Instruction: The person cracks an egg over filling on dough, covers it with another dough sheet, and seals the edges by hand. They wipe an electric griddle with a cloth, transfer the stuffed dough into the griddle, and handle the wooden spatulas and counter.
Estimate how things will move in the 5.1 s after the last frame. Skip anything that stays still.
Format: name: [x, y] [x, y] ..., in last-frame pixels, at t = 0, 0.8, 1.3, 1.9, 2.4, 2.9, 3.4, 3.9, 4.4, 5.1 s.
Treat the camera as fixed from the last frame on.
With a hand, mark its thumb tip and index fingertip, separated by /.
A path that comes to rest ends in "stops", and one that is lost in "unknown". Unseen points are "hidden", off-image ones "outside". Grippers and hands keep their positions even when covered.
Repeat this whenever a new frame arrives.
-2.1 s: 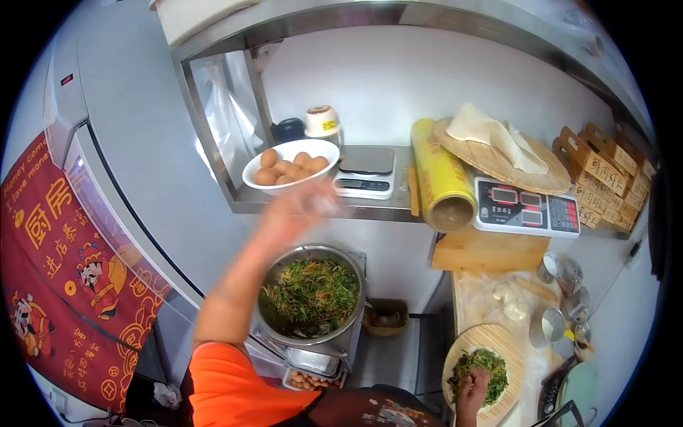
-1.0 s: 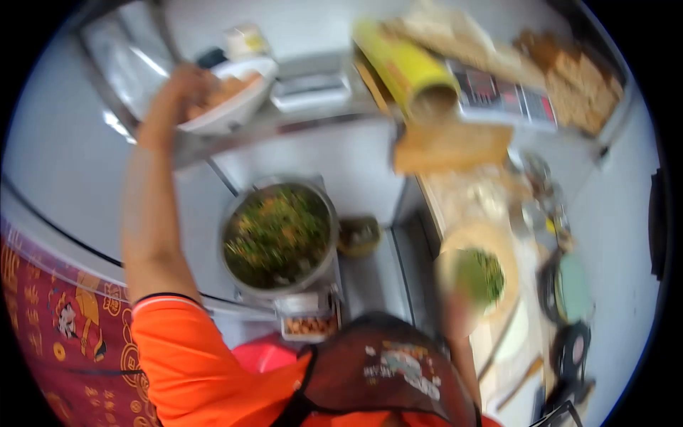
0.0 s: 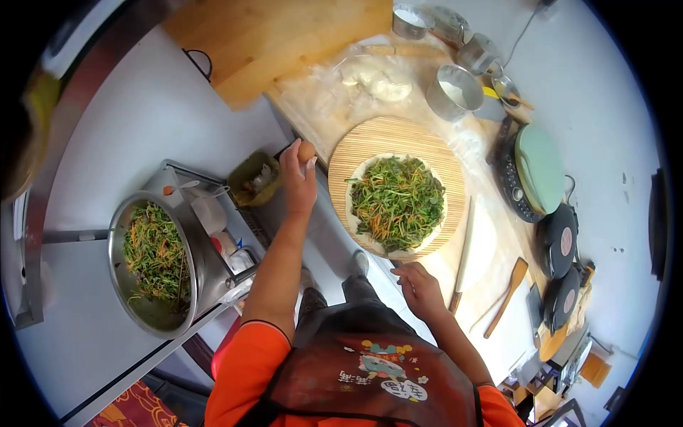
brown egg: [305, 152] [358, 162] [405, 187] [409, 187] [413, 197] [425, 180] [271, 189] hidden hidden hidden
long tapered wooden rolling pin: [462, 265] [462, 265] [462, 265] [462, 265] [462, 265] [462, 265] [462, 265] [459, 280] [491, 288] [406, 255]
plain round dough sheet: [479, 243] [479, 243] [479, 243] [479, 243] [479, 243] [479, 243] [479, 243] [474, 245] [487, 237] [370, 193]
left hand: [312, 160]/[301, 142] [350, 152]/[365, 155] [404, 195]/[405, 183] [414, 192]/[411, 180] [408, 201]/[411, 182] [412, 194]/[420, 170] [265, 177]/[269, 178] [328, 206]/[329, 206] [329, 219]/[334, 222] [302, 231]/[310, 233]
right hand: [404, 279]/[396, 272] [411, 212]/[409, 187] [416, 202]/[415, 176] [414, 200]/[416, 183] [420, 209]/[422, 188] [442, 203]/[442, 177] [444, 262]/[450, 244] [451, 312]/[460, 314] [491, 316]/[481, 314] [411, 293]/[414, 292]

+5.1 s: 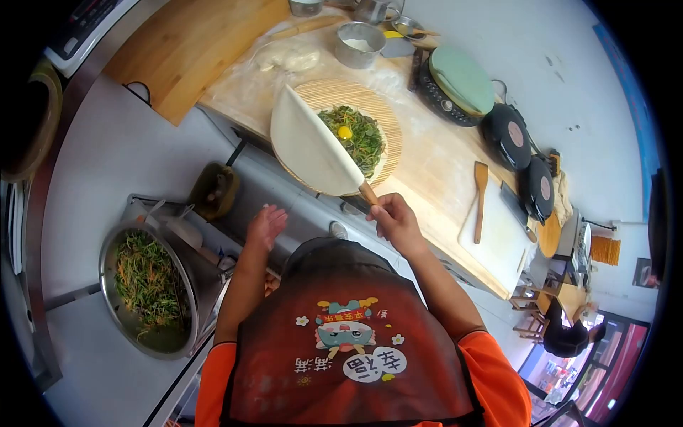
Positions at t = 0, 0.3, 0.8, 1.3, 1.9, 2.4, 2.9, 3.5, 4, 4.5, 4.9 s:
long tapered wooden rolling pin: [359, 181] [360, 176] [372, 176] [376, 161] [397, 151] [410, 145] [426, 142] stops
plain round dough sheet: [311, 147] [318, 151] [327, 150] [339, 145] [353, 136] [351, 139] [358, 136] [363, 133] [365, 134] [369, 130] [373, 130]
left hand: [266, 203]/[275, 206] [265, 201]/[274, 204] [267, 180]/[263, 172] [354, 138]/[335, 106] [367, 137]/[353, 107] [376, 143]/[371, 115] [382, 145]/[380, 118] [370, 129]/[372, 106] [367, 110]/[380, 105] [364, 116]/[368, 117] [368, 105]/[371, 99]
right hand: [374, 206]/[377, 206] [373, 204]/[382, 201] [384, 202]/[390, 197] [394, 195]/[399, 184] [415, 183]/[417, 168] [421, 178]/[425, 167] [418, 162]/[421, 153] [380, 131]/[386, 133] [383, 131]/[385, 132] [383, 128]/[385, 121] [389, 134]/[391, 129]

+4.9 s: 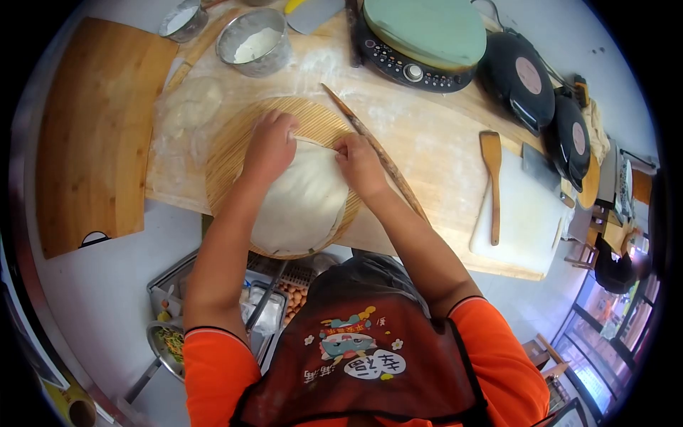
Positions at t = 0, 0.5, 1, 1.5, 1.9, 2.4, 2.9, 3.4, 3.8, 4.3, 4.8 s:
plain round dough sheet: [297, 196] [290, 196] [290, 197] [289, 196] [289, 196] [304, 162] stops
round bamboo tray: [284, 177] [283, 178] [284, 178] [285, 178] [287, 180] [301, 144] stops
left hand: [293, 135]/[293, 125] [317, 184]/[312, 153] [306, 191]/[293, 159] [336, 222]/[335, 185] [347, 244]/[346, 205] [290, 264]/[263, 240] [287, 243]/[256, 224] [306, 250]/[286, 221] [303, 245]/[280, 219] [291, 229]/[263, 206] [272, 198]/[246, 181]
right hand: [340, 154]/[340, 146] [318, 143]/[325, 140] [307, 141]/[308, 136] [354, 153]/[357, 148] [376, 209]/[371, 189] [350, 226]/[337, 199] [330, 241]/[310, 216] [324, 252]/[303, 228] [312, 257]/[293, 231] [357, 210]/[349, 178] [367, 199]/[362, 166]

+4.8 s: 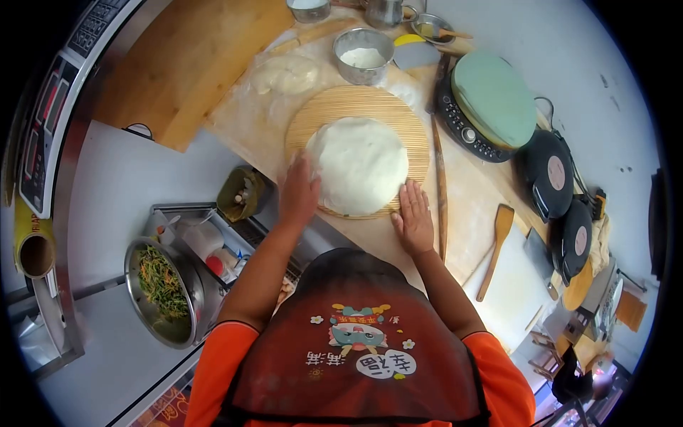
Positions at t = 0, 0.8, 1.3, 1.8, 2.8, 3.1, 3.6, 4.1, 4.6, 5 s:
left hand: [323, 178]/[308, 154] [326, 152]/[316, 125] [339, 131]/[338, 114] [363, 129]/[362, 115] [399, 151]/[396, 134] [410, 164]/[409, 148] [410, 154]/[405, 142] [369, 135]/[373, 115] [305, 169]/[307, 149] [307, 169]/[308, 149]

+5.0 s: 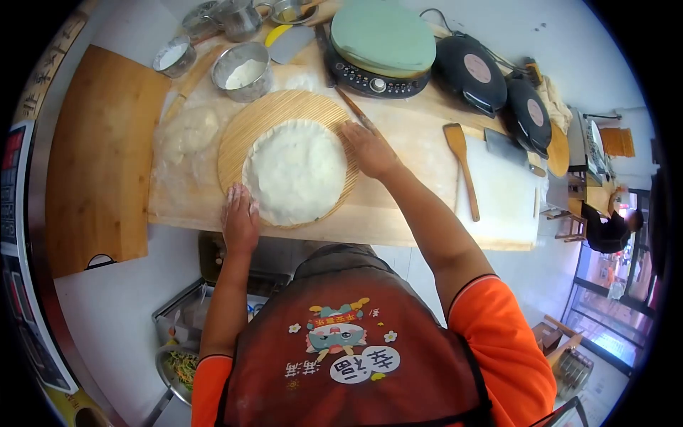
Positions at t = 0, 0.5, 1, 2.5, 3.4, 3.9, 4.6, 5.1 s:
left hand: [254, 205]/[245, 187] [256, 205]/[245, 187] [255, 205]/[245, 186] [279, 239]/[271, 215] [293, 249]/[284, 225] [302, 250]/[297, 224] [289, 249]/[286, 227] [282, 248]/[273, 225]
right hand: [348, 147]/[336, 129] [364, 172]/[345, 150] [360, 182]/[348, 161] [352, 209]/[338, 190] [340, 229]/[327, 212] [331, 236]/[316, 219] [313, 242]/[302, 226] [344, 219]/[333, 199]

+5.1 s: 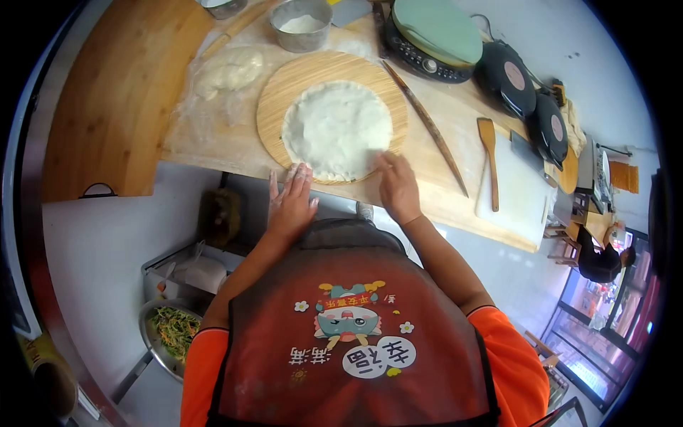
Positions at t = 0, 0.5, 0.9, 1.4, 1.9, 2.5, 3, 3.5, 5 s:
left hand: [315, 200]/[311, 173] [296, 160]/[285, 135] [302, 125]/[293, 105] [313, 100]/[312, 81] [340, 95]/[338, 78] [388, 105]/[380, 93] [397, 131]/[394, 113] [299, 92]/[298, 84] [291, 101]/[288, 98]

